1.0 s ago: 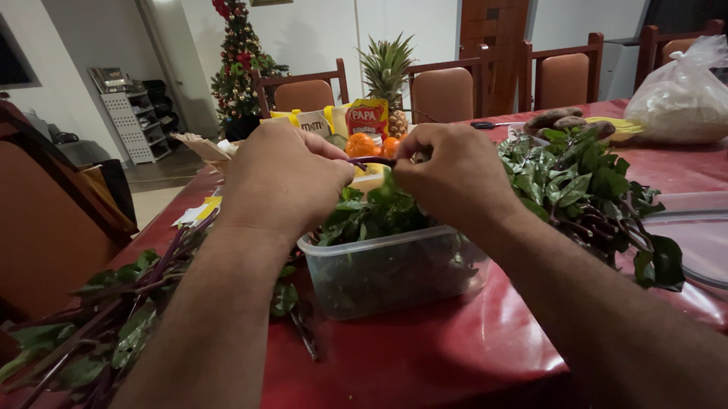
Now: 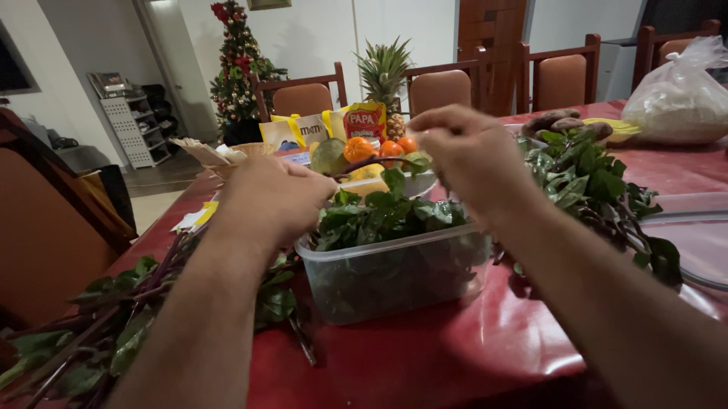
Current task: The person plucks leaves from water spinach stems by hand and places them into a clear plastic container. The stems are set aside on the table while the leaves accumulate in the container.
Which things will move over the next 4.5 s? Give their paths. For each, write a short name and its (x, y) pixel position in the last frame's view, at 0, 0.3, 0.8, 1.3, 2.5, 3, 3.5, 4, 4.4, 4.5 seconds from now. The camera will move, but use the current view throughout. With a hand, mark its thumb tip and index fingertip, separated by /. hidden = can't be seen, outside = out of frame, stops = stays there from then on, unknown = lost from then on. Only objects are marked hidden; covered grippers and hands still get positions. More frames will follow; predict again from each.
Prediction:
purple water spinach stem: (366, 162) (366, 165) (351, 161) hidden hidden hidden hidden hidden hidden hidden
left hand: (329, 185)/(328, 199) (335, 180)/(333, 189) (320, 184)/(319, 190) (295, 161)/(296, 149) (371, 218)/(366, 205) (334, 198)/(349, 187) (361, 174)/(371, 162) (373, 182)/(376, 176) stops
right hand: (422, 146)/(413, 133) (397, 170)/(389, 161) (417, 135)/(405, 142) (436, 132)/(419, 114) (451, 164)/(442, 155) (506, 192)/(522, 181) (511, 147)/(516, 150) (490, 187)/(496, 179) (487, 157)/(499, 162) (486, 152)/(498, 160)

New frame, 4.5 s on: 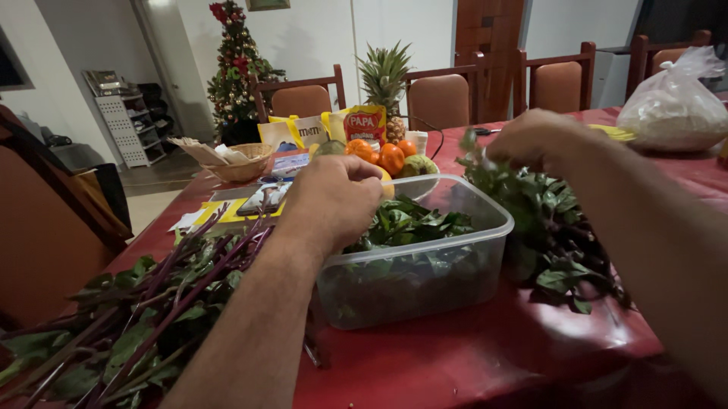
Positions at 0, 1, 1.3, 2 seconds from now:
leafy water spinach stem: (489, 168) (518, 122) (414, 83) (392, 91)
left hand: (374, 186)/(376, 180) (386, 174)/(381, 176) (412, 157)/(397, 165) (364, 145)/(377, 149)
right hand: (488, 156)/(500, 164) (512, 10)/(516, 21) outside (425, 123)/(417, 119)

